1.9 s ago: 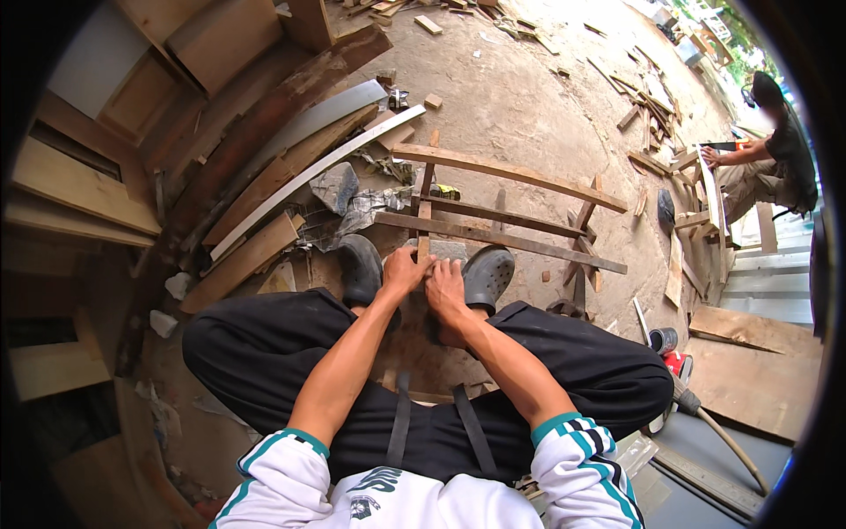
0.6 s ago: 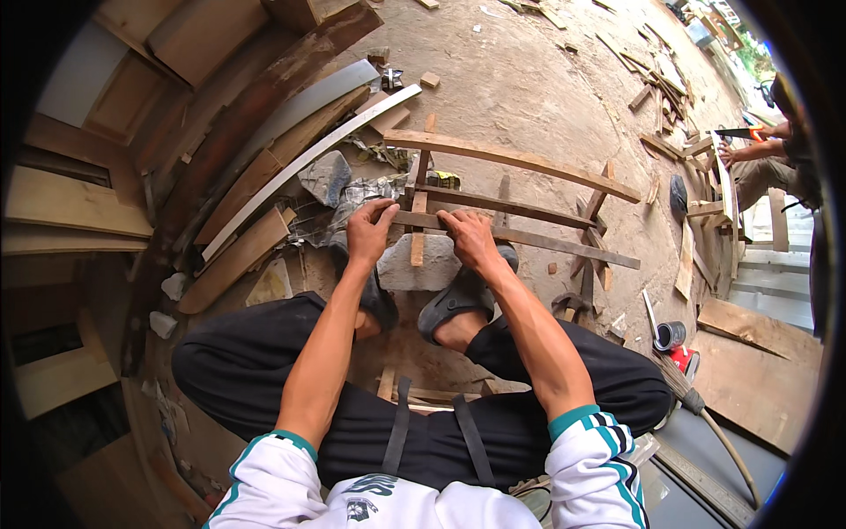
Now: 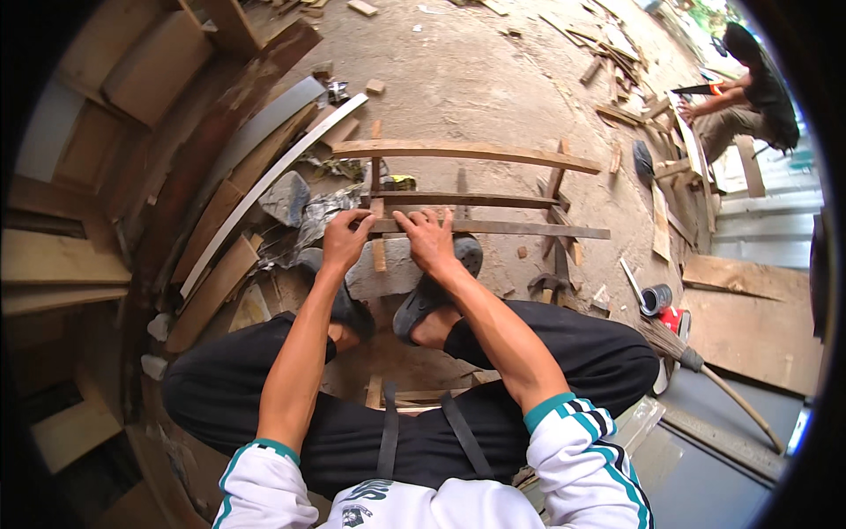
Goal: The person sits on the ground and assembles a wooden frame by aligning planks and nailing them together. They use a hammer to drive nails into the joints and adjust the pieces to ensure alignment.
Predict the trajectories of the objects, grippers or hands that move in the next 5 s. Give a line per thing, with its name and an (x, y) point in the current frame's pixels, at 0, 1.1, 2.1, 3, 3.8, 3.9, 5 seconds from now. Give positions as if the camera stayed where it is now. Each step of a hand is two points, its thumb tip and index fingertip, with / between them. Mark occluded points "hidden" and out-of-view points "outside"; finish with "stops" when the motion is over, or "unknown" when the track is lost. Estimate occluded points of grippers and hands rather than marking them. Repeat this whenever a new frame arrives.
claw hammer with wooden handle: (546, 290) (546, 290) (549, 293) (533, 286) (502, 307) (496, 302) (430, 253)
left hand: (372, 216)/(370, 214) (365, 235)/(364, 233) (365, 214)/(361, 211) (380, 213)/(376, 212) stops
right hand: (416, 233)/(400, 212) (431, 227)/(431, 202) (539, 306)/(543, 303) (535, 297)/(540, 301) (492, 305)/(494, 289) (486, 299)/(489, 284) (423, 253)/(426, 242)

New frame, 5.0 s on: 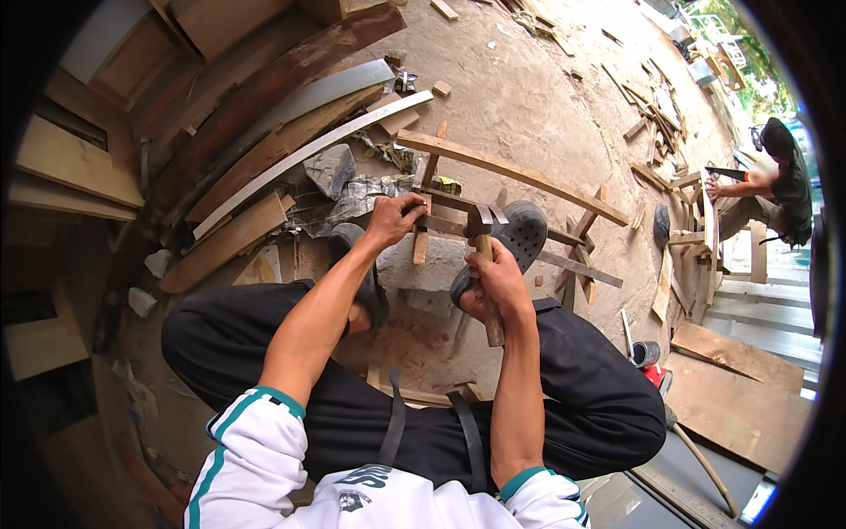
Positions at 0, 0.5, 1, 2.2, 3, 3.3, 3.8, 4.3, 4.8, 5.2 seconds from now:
claw hammer with wooden handle: (486, 257) (480, 260) (449, 216) (450, 213) (460, 209) stops
right hand: (467, 256)/(470, 247) (459, 256)/(469, 250) (446, 224)/(457, 209) (448, 228)/(458, 213) (453, 221)/(462, 210) (448, 221)/(462, 210) (443, 223)/(461, 212) (451, 218)/(463, 210) stops

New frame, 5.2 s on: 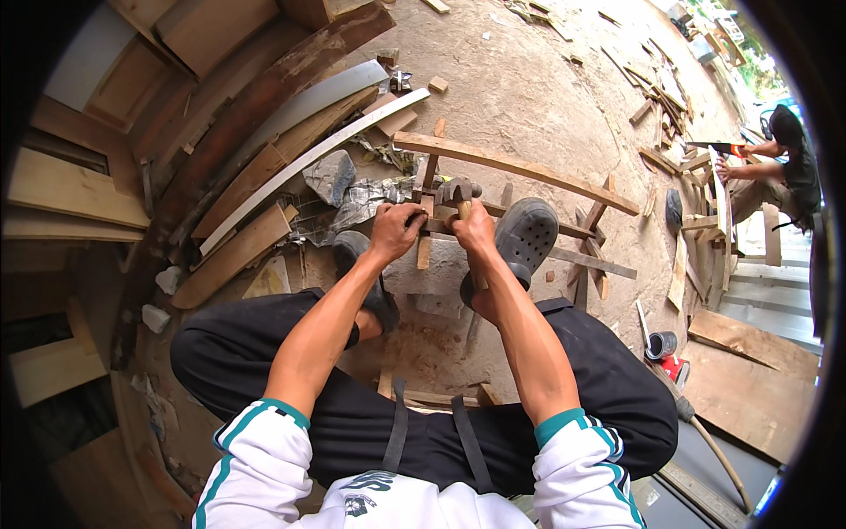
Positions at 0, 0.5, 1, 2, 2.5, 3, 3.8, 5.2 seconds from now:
claw hammer with wooden handle: (464, 209) (473, 217) (458, 239) (459, 219) (454, 237) (469, 245) (465, 231) (452, 234)
left hand: (425, 218)/(423, 212) (425, 220)/(425, 215) (428, 221)/(428, 214) (428, 222)/(428, 216) (428, 224)/(426, 216) (404, 230)/(402, 220) stops
right hand: (458, 218)/(467, 208) (455, 207)/(468, 208) (437, 234)/(444, 237) (440, 216)/(445, 231) (440, 232)/(444, 234) (453, 240)/(457, 241) (449, 229)/(453, 231) (438, 233)/(442, 236)

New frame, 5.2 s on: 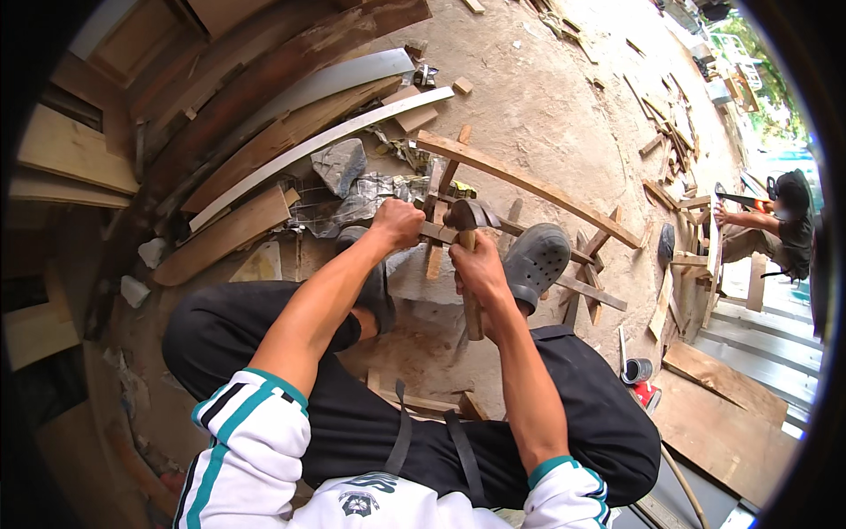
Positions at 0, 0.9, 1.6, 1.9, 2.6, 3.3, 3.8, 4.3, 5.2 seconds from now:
claw hammer with wooden handle: (468, 249) (466, 248) (483, 233) (480, 235) (479, 236) (484, 235) (478, 235) stops
left hand: (410, 231)/(407, 228) (409, 231)/(407, 230) (411, 232)/(408, 223) (414, 232)/(410, 225) (387, 186)/(386, 189) (414, 220)/(419, 224) (412, 218)/(419, 225) (413, 226)/(405, 194) (413, 233)/(410, 224)
right hand: (455, 246)/(457, 248) (456, 244)/(455, 240) (481, 248)/(487, 237) (480, 246)/(486, 236) (469, 244)/(484, 235) (465, 244)/(485, 239) (468, 242)/(482, 234) stops

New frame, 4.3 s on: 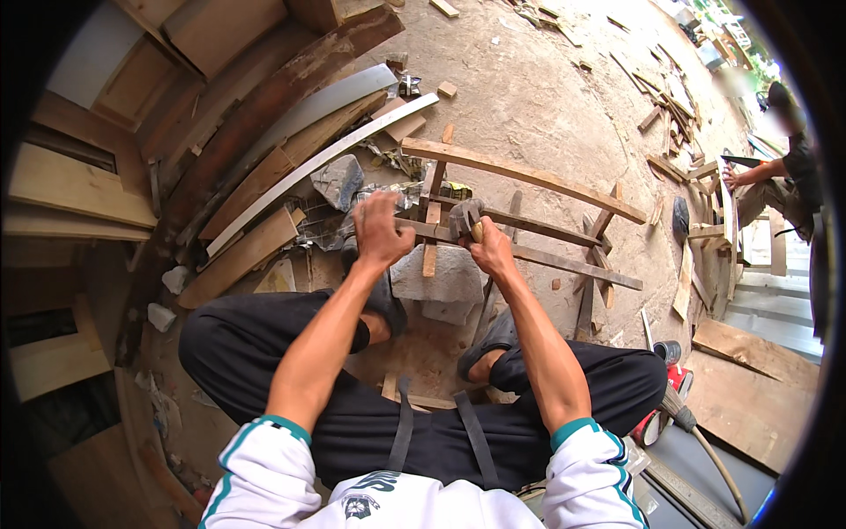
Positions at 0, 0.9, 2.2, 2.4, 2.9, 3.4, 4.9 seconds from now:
claw hammer with wooden handle: (475, 230) (471, 229) (472, 239) (473, 237) (457, 241) (476, 226) (463, 254)
left hand: (410, 229)/(398, 200) (413, 237)/(409, 229) stops
right hand: (463, 240)/(479, 230) (461, 239)/(477, 228) (449, 233)/(458, 238) (449, 236)/(457, 240) (448, 240)/(450, 235) (455, 231)/(455, 231) (451, 251)/(453, 248)

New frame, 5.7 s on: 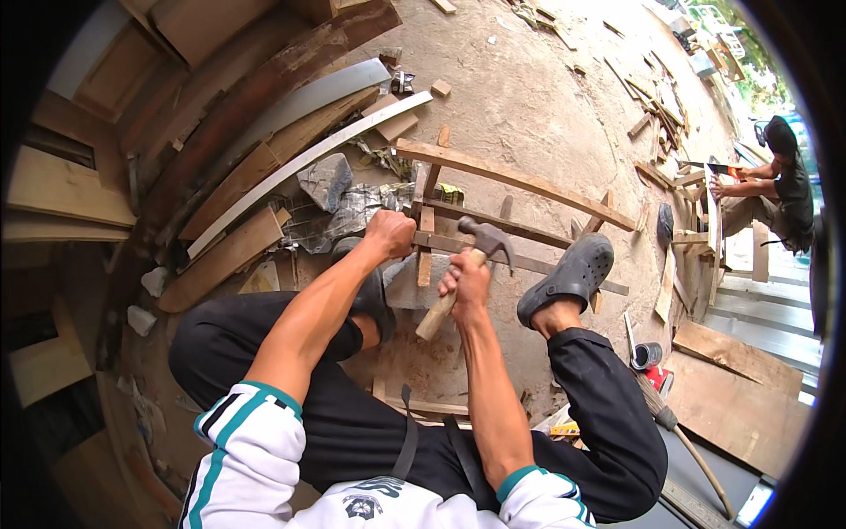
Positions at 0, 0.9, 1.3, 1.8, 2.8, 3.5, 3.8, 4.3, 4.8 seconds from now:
claw hammer with wooden handle: (467, 267) (469, 238) (472, 237) (458, 260) (459, 259) (463, 263) (465, 254) (459, 263) (461, 263)
right hand: (455, 254)/(463, 257) (448, 241)/(451, 232) (448, 248)/(450, 234) (446, 263)/(445, 246) (445, 260)/(447, 245) (454, 267)/(452, 252) (459, 258)/(456, 248) (455, 268)/(449, 246) (446, 268)/(445, 255)

